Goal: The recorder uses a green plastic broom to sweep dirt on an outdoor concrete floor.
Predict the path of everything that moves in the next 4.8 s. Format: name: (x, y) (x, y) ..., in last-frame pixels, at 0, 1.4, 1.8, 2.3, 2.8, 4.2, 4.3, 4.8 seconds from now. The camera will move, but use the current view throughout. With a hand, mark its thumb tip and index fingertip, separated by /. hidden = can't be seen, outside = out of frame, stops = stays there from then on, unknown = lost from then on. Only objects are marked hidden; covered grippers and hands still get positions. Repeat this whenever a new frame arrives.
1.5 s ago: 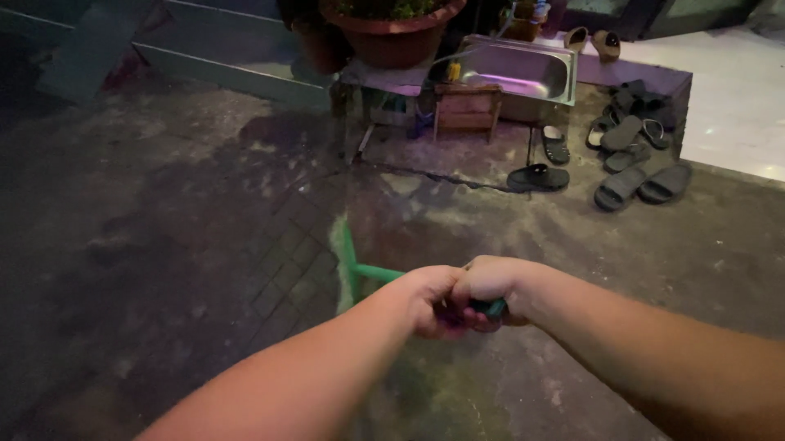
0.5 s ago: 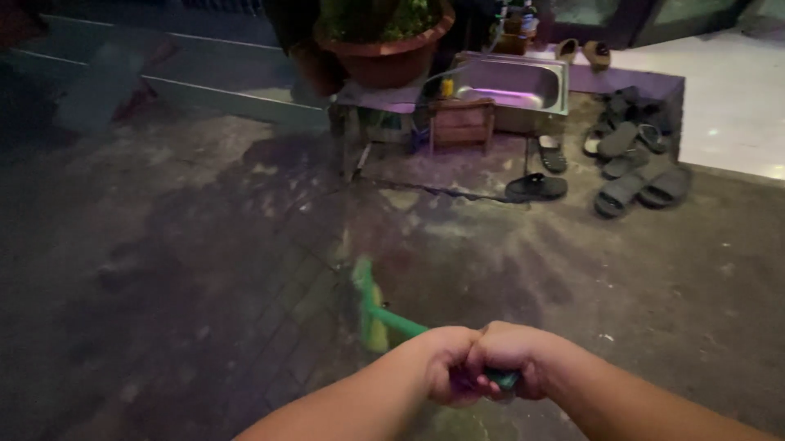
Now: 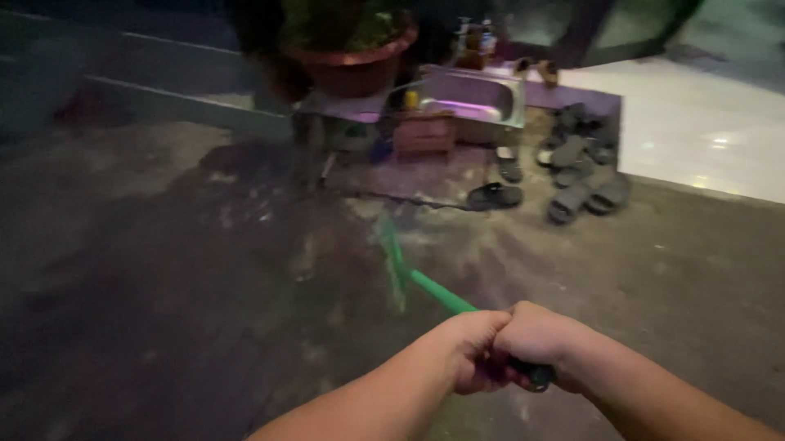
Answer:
green plastic broom: (435, 290) (641, 223) (526, 195) (514, 144) (418, 161) (353, 153) (371, 143) (430, 154)
left hand: (521, 318)/(525, 334) (699, 262)/(695, 270) (596, 226)/(592, 231) (555, 167)/(555, 176) (484, 172)/(488, 177) (427, 159)/(430, 160) (441, 154)/(442, 154) (489, 172)/(483, 177)
right hand: (497, 358)/(490, 355) (669, 267)/(665, 268) (572, 226)/(565, 222) (538, 178)/(531, 178) (470, 176)/(464, 175) (412, 162)/(406, 162) (426, 158)/(422, 158) (467, 179)/(466, 178)

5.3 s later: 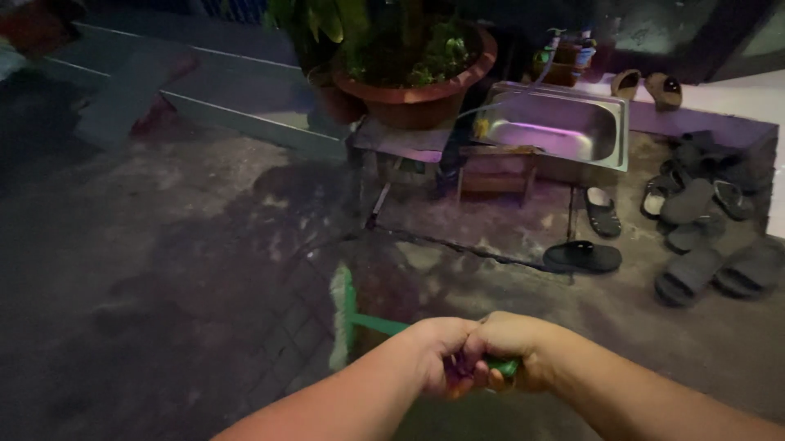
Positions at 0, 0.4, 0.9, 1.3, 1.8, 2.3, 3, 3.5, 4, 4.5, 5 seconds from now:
green plastic broom: (377, 325) (472, 295) (439, 290) (440, 284) (499, 281) (440, 308) (485, 318) (389, 325) (480, 307) (389, 340) (568, 341)
left hand: (500, 336)/(492, 352) (569, 325)/(566, 344) (539, 312)/(530, 333) (545, 296)/(545, 318) (570, 317)/(576, 335) (545, 334)/(551, 348) (543, 347)/(565, 366) (489, 344)/(506, 350) (552, 341)/(553, 353) (480, 379)/(495, 371) (677, 388)/(679, 399)
right hand: (468, 363)/(462, 358) (535, 353)/(528, 350) (501, 334)/(500, 334) (517, 333)/(509, 329) (541, 345)/(540, 344) (525, 363)/(508, 353) (540, 396)/(530, 386) (483, 373)/(473, 367) (529, 360)/(517, 364) (474, 386)/(462, 374) (663, 433)/(653, 426)

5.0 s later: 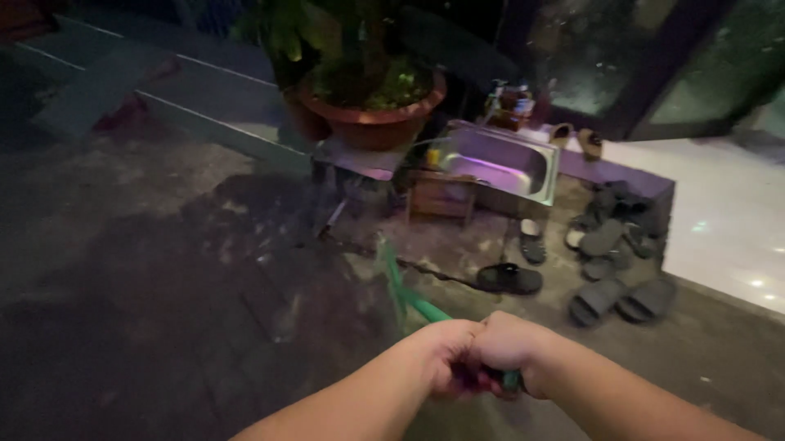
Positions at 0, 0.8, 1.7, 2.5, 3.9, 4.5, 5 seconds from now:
green plastic broom: (422, 306) outside outside outside outside outside outside
left hand: (500, 345)/(498, 352) outside outside outside outside outside outside
right hand: (471, 367)/(466, 363) outside outside outside outside outside outside

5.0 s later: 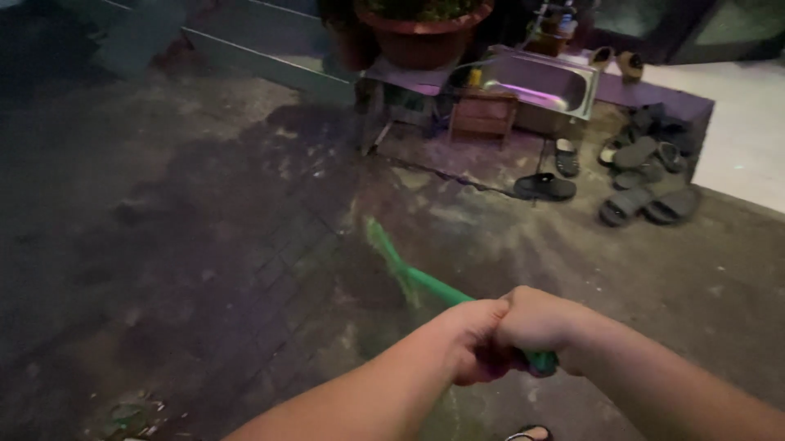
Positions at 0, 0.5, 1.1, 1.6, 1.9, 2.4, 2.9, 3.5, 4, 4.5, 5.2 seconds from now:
green plastic broom: (432, 284) (363, 350) (281, 377) (269, 370) (244, 405) (255, 427) (247, 362) (340, 315) (434, 301) (594, 390) (588, 389)
left hand: (522, 306)/(533, 326) (440, 364)/(437, 372) (344, 385)/(351, 385) (313, 386)/(335, 385) (331, 377)/(347, 388) (360, 361)/(381, 374) (327, 334)/(347, 343) (405, 324)/(420, 336) (515, 337)/(529, 353) (667, 423)/outside (689, 440)/outside
right hand: (504, 351)/(490, 350) (426, 399)/(419, 399) (332, 423)/(323, 418) outside (326, 439)/(317, 431) (363, 414)/(356, 410) (323, 389)/(321, 393) (393, 366)/(394, 368) (508, 393)/(505, 389) outside outside

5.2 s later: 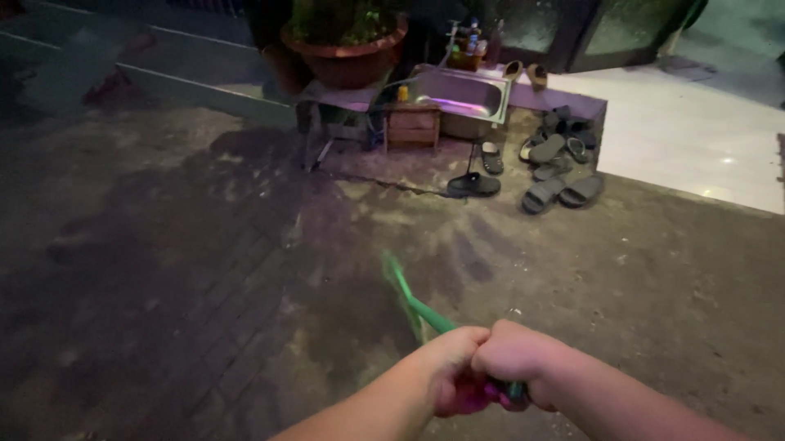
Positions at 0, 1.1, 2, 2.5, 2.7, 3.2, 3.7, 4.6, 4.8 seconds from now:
green plastic broom: (429, 316) (275, 297) (294, 300) (239, 323) (247, 312) (304, 312) (243, 323) (310, 310) (283, 317)
left hand: (501, 339)/(509, 357) (314, 304)/(321, 328) (324, 308)/(339, 324) (300, 301)/(316, 318) (316, 293)/(334, 309) (348, 326)/(356, 342) (294, 328)/(302, 342) (346, 335)/(355, 351) (322, 341)/(330, 359)
right hand: (481, 375)/(476, 374) (309, 341)/(306, 343) (319, 369)/(324, 370) (304, 360)/(303, 359) (320, 344)/(320, 344) (345, 377)/(350, 368) (285, 375)/(292, 378) (325, 375)/(330, 374) (308, 380)/(312, 374)

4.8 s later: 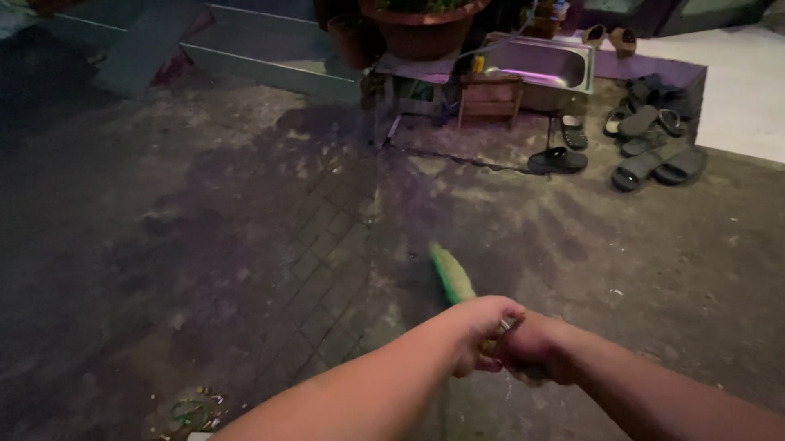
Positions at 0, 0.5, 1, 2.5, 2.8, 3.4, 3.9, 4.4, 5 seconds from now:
green plastic broom: (456, 284) (457, 272) (525, 261) (483, 277) (480, 266) (536, 275) (463, 272) (540, 251) (471, 264)
left hand: (521, 309)/(522, 329) (553, 275)/(548, 284) (594, 283)/(593, 309) (594, 307)/(587, 322) (574, 275)/(577, 287) (638, 316)/(633, 341) (573, 277)/(573, 289) (637, 281)/(633, 296) (568, 277)/(565, 290)
right hand: (491, 351)/(488, 346) (554, 317)/(551, 311) (559, 334)/(561, 329) (574, 345)/(568, 346) (601, 319)/(603, 323) (618, 354)/(611, 348) (593, 324)/(595, 324) (615, 330)/(614, 327) (557, 321)/(560, 320)

